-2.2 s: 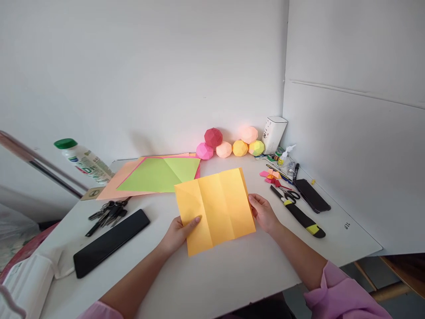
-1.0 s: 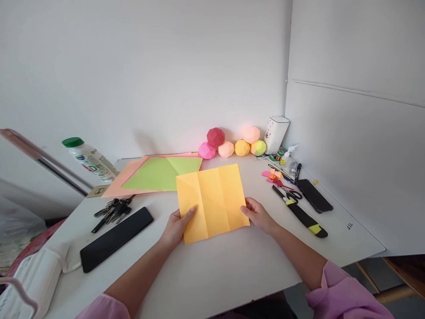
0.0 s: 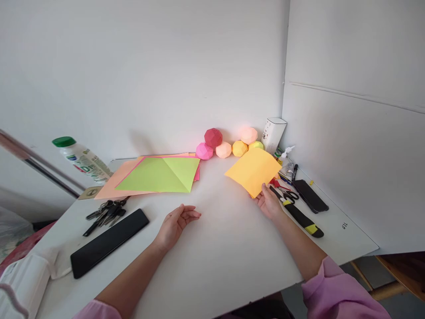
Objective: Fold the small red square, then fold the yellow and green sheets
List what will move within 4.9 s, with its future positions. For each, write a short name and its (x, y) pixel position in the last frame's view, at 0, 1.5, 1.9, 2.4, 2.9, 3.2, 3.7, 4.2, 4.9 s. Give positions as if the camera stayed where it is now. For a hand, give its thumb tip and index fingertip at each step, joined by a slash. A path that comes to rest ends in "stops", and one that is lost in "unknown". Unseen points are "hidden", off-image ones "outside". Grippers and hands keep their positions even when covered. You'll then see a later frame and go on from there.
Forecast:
yellow creased paper sheets: (254, 171) (264, 174) stops
green paper sheet: (161, 175) (184, 192) (205, 208) (238, 173) (214, 205) (216, 204) (217, 203) (227, 214) (231, 215)
left hand: (185, 204)/(195, 208) (206, 228)/(213, 212) (218, 248)/(223, 246) (203, 220)/(197, 201) (203, 241)/(223, 232) (209, 245)/(225, 234) (212, 247)/(225, 236) (211, 228)/(211, 231) (210, 235)/(213, 218)
right hand: (260, 182)/(257, 183) (240, 203)/(238, 208) (237, 205)/(242, 210) (258, 213)/(259, 214) (232, 231)/(228, 233) (236, 231)/(227, 228) (236, 234)/(229, 231) (236, 235)/(245, 241) (232, 228)/(237, 233)

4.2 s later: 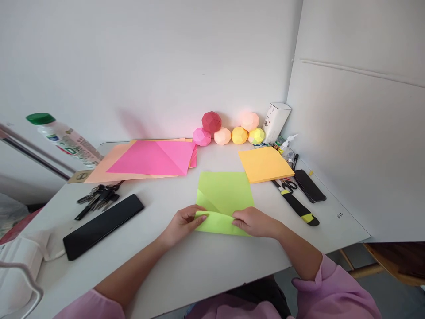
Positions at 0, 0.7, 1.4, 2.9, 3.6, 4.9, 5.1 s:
green paper sheet: (224, 202) (229, 203) (223, 197) (220, 195) stops
left hand: (207, 215)/(208, 217) (206, 222)/(210, 205) (227, 260)/(232, 225) (228, 253)/(222, 226) (228, 253)/(223, 227) (227, 256)/(219, 227) (228, 257)/(218, 227)
right hand: (233, 222)/(241, 228) (230, 215)/(234, 220) (222, 211)/(218, 211) (225, 208)/(209, 209) (222, 209)/(208, 209) (223, 207)/(209, 208) (225, 207)/(209, 209)

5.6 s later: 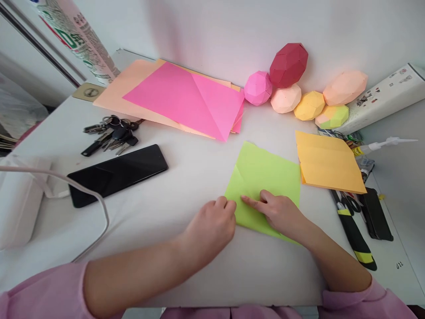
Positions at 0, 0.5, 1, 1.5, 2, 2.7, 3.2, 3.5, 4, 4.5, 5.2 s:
green paper sheet: (264, 186) (263, 187) (264, 187) (265, 192) (265, 192) (252, 199) (243, 219) (245, 217) (242, 213) (247, 217) (241, 216)
left hand: (220, 216)/(222, 224) (223, 212)/(227, 191) (219, 213)/(229, 189) (219, 213)/(228, 188) (220, 213)/(229, 188) (223, 253)/(222, 223) (243, 262)/(218, 260) (257, 255)/(237, 253) (254, 269)/(270, 254) (251, 273)/(283, 258) (253, 281)/(271, 256)
right hand: (267, 205)/(242, 198) (268, 206)/(242, 198) (268, 204)/(243, 197) (229, 228)/(219, 220) (234, 224)/(224, 221) (301, 234)/(307, 218) (298, 252)/(290, 239) (296, 250)/(291, 239) (297, 246)/(289, 242) (298, 279)/(299, 281) (297, 259)/(292, 260)

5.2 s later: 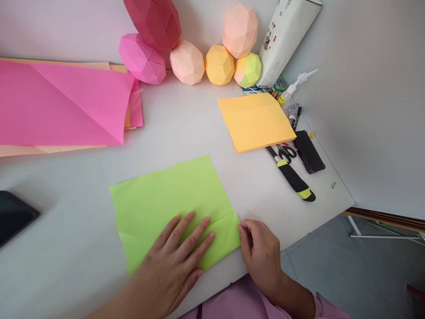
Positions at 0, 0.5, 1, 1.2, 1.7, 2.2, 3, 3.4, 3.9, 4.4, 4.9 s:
right hand: (243, 226)/(240, 230) (243, 226)/(235, 216) stops

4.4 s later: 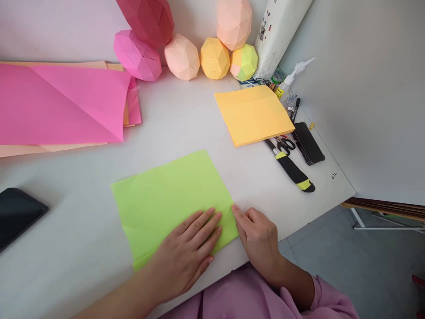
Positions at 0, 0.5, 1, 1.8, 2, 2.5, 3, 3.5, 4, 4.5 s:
green paper sheet: (175, 206) (176, 206) (177, 206) (180, 206) (179, 208) (182, 205) (181, 204) (181, 206) (188, 177) (186, 176)
left hand: (216, 255)/(223, 231) (214, 247)/(224, 232) (214, 247)/(225, 230) (215, 249)/(222, 231) (215, 250)/(224, 231) (214, 249)/(223, 230) (215, 250)/(223, 230) (216, 246)/(222, 229) (110, 222)/(126, 208) (136, 236)/(156, 235)
right hand: (243, 215)/(232, 206) (243, 215)/(232, 206) (227, 224)/(232, 206) (255, 227)/(251, 212) (229, 241)/(234, 212) (237, 231)/(236, 193) (239, 232)/(235, 191) (258, 209)/(252, 183) (214, 209)/(209, 187) (213, 205)/(211, 186)

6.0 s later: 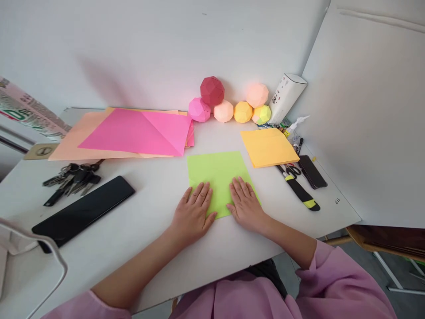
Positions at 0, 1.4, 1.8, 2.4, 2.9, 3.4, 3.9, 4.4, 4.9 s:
left hand: (216, 210)/(213, 190) (200, 218)/(197, 193) (198, 219)/(197, 193) (194, 220)/(198, 193) (193, 220)/(199, 192) (193, 220)/(199, 193) (191, 213)/(196, 191) (195, 220)/(198, 192) (195, 219)/(198, 192)
right hand: (226, 204)/(228, 185) (197, 216)/(197, 194) (248, 203)/(245, 187) (211, 221)/(200, 224) (242, 215)/(232, 215) (276, 209)/(265, 206) (228, 208)/(220, 207) (219, 221)/(213, 221) (268, 210)/(260, 211)

